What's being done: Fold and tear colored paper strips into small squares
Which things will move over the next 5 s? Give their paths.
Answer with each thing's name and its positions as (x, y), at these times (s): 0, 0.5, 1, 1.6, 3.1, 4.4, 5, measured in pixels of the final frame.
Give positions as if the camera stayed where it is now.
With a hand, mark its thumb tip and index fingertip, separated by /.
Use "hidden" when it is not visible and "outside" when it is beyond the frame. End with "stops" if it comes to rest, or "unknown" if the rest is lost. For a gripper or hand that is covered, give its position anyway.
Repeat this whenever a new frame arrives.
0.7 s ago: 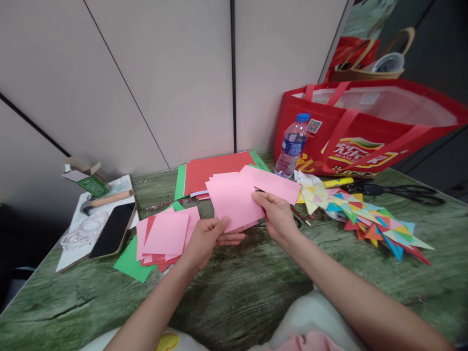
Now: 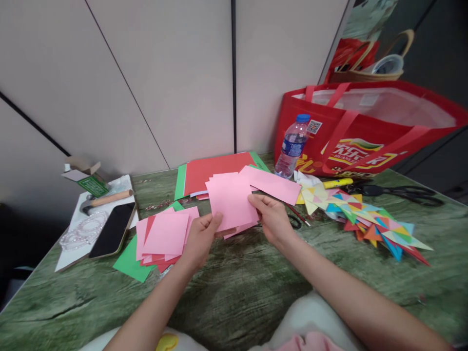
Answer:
pink paper square: (234, 203) (237, 246) (234, 238) (239, 239) (168, 237) (163, 235) (163, 235)
pink paper strip: hidden (227, 196) (227, 196) (227, 196) (229, 204) (226, 223) (231, 230)
left hand: (227, 214)/(229, 224) (232, 234)/(221, 250) (228, 231)/(216, 247) (227, 225)/(222, 239) (157, 212)/(159, 211) (221, 220)/(225, 206) (220, 214)/(221, 206)
right hand: (249, 197)/(248, 200) (232, 230)/(226, 230) (243, 217)/(238, 221) (241, 214)/(239, 209) (246, 232)/(231, 213) (235, 219)/(234, 220) (238, 214)/(232, 208)

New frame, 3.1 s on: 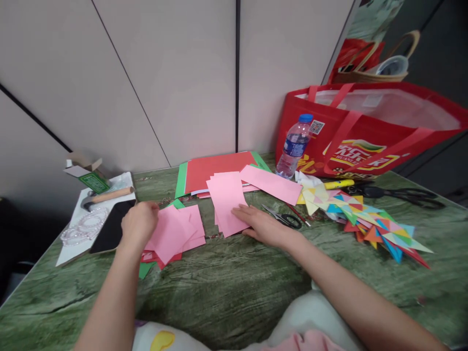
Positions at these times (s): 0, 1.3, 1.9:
pink paper strip: (230, 203) (227, 221) (231, 229)
left hand: (158, 209)/(160, 209) (222, 218)/(226, 205) (221, 212)/(222, 204)
right hand: (247, 231)/(232, 212) (236, 217)/(235, 218) (239, 213)/(233, 207)

